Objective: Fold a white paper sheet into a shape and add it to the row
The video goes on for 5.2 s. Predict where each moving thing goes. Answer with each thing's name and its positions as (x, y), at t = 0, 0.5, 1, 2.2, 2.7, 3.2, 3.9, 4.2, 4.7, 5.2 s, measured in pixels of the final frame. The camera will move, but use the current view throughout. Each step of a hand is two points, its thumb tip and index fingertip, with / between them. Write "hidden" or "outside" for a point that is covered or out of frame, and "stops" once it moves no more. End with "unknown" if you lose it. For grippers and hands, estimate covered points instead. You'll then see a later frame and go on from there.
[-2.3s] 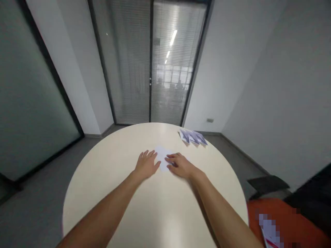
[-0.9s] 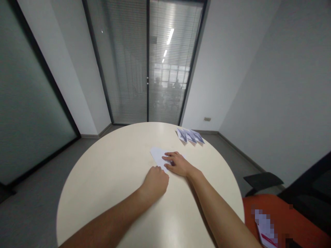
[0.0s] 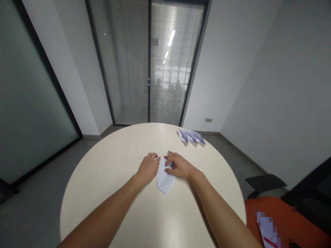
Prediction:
white paper sheet: (164, 176) (164, 173) (164, 175) (164, 169) (164, 165) (164, 165) (169, 173) (170, 173) (169, 171) (165, 162)
left hand: (158, 163)/(160, 161) (161, 165)/(162, 158) (162, 166)/(166, 159) (163, 165)/(164, 158) (159, 162)/(159, 156) (159, 163)/(161, 157) (167, 174)/(171, 169) (167, 175)/(171, 168) (164, 169)/(169, 165) (158, 162)/(161, 158)
right hand: (167, 171)/(164, 166) (166, 167)/(165, 155) stops

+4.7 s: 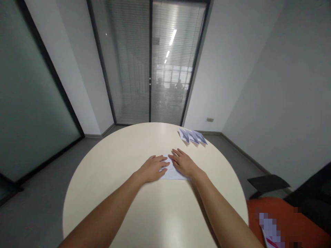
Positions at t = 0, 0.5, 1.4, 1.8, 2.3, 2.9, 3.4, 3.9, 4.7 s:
white paper sheet: (171, 170) (166, 162) (166, 162) (165, 162) (165, 160) (164, 162) (164, 162) (165, 163) (165, 158)
left hand: (166, 169)/(170, 165) (160, 162)/(163, 158) (160, 161)/(162, 158) (162, 164)/(163, 160) (160, 170)/(161, 163) (159, 159)/(159, 162) (156, 160)/(158, 157) (156, 161)/(162, 160) (164, 166)/(166, 158)
right hand: (173, 162)/(168, 156) (174, 160)/(170, 157) (174, 160)/(176, 160) (170, 171)/(169, 164) (171, 170)/(171, 164) (172, 160)/(173, 164) (175, 159)/(173, 159) (176, 159)/(172, 158) (166, 165)/(164, 156)

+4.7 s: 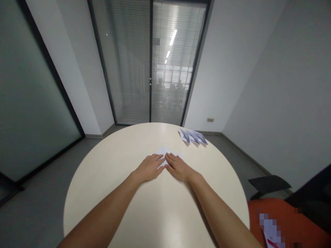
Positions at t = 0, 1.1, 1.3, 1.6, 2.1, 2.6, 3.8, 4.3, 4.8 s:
right hand: (166, 165)/(164, 156) (166, 165)/(166, 155) (168, 164)/(173, 154) (166, 165)/(166, 155) (167, 164)/(172, 155) (165, 165)/(169, 155) (167, 162)/(167, 158) (165, 164)/(169, 171) (170, 161)/(167, 160)

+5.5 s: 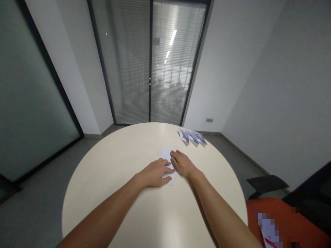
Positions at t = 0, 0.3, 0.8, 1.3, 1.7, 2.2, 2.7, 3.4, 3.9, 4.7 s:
white paper sheet: (170, 166) (172, 171) (173, 172) (172, 172) (171, 171) (171, 172) (171, 171) (169, 171) (166, 168) (167, 175)
left hand: (171, 179)/(175, 174) (173, 186)/(179, 179) (171, 176)/(174, 174) (170, 173)/(172, 173) (169, 172)/(171, 163) (167, 174)/(171, 173) (168, 173)/(170, 172) (165, 168)/(167, 160) (163, 164)/(163, 157) (159, 158)/(160, 155)
right hand: (172, 158)/(169, 158) (172, 157)/(169, 153) (173, 159)/(169, 152) (173, 159)/(169, 153) (173, 159)/(169, 152) (172, 159)/(169, 152) (173, 158)/(171, 152) (171, 159)/(168, 155) (167, 163)/(165, 158) (164, 167)/(159, 162)

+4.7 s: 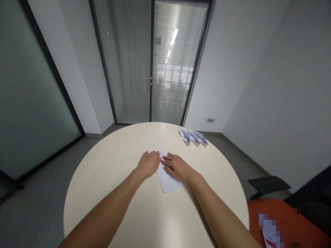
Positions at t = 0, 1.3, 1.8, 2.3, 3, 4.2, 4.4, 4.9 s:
white paper sheet: (167, 175) (160, 158) (161, 158) (163, 163) (163, 161) (164, 151) (164, 153) (164, 160)
left hand: (159, 158)/(161, 155) (157, 156)/(152, 150) (157, 158)/(152, 150) (156, 160)/(158, 154) (166, 168)/(164, 161) (156, 153)/(156, 149) (154, 150)/(153, 145) (152, 153)/(151, 150)
right hand: (164, 168)/(159, 162) (165, 167)/(163, 169) unknown

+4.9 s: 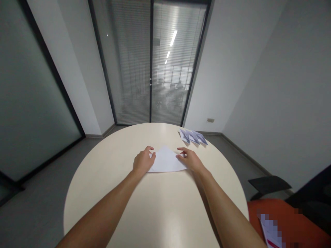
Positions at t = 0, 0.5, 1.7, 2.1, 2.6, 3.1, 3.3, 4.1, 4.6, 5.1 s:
white paper sheet: (166, 161) (171, 164) (173, 167) (168, 160) (162, 158) (168, 168) (168, 168) (167, 157) stops
left hand: (153, 154)/(152, 150) (166, 168)/(169, 163) (170, 175)/(173, 168) (164, 164)/(165, 161) (162, 163)/(159, 155) (164, 171)/(169, 164) (168, 176)/(170, 165) (165, 164)/(166, 161) stops
right hand: (178, 156)/(177, 150) (179, 158)/(178, 154) (177, 158)/(171, 155) (177, 158)/(171, 156) (172, 166)/(171, 167) (173, 161)/(169, 158) (173, 161)/(169, 158) (171, 164)/(168, 159) (176, 159)/(173, 154) (170, 164)/(169, 155)

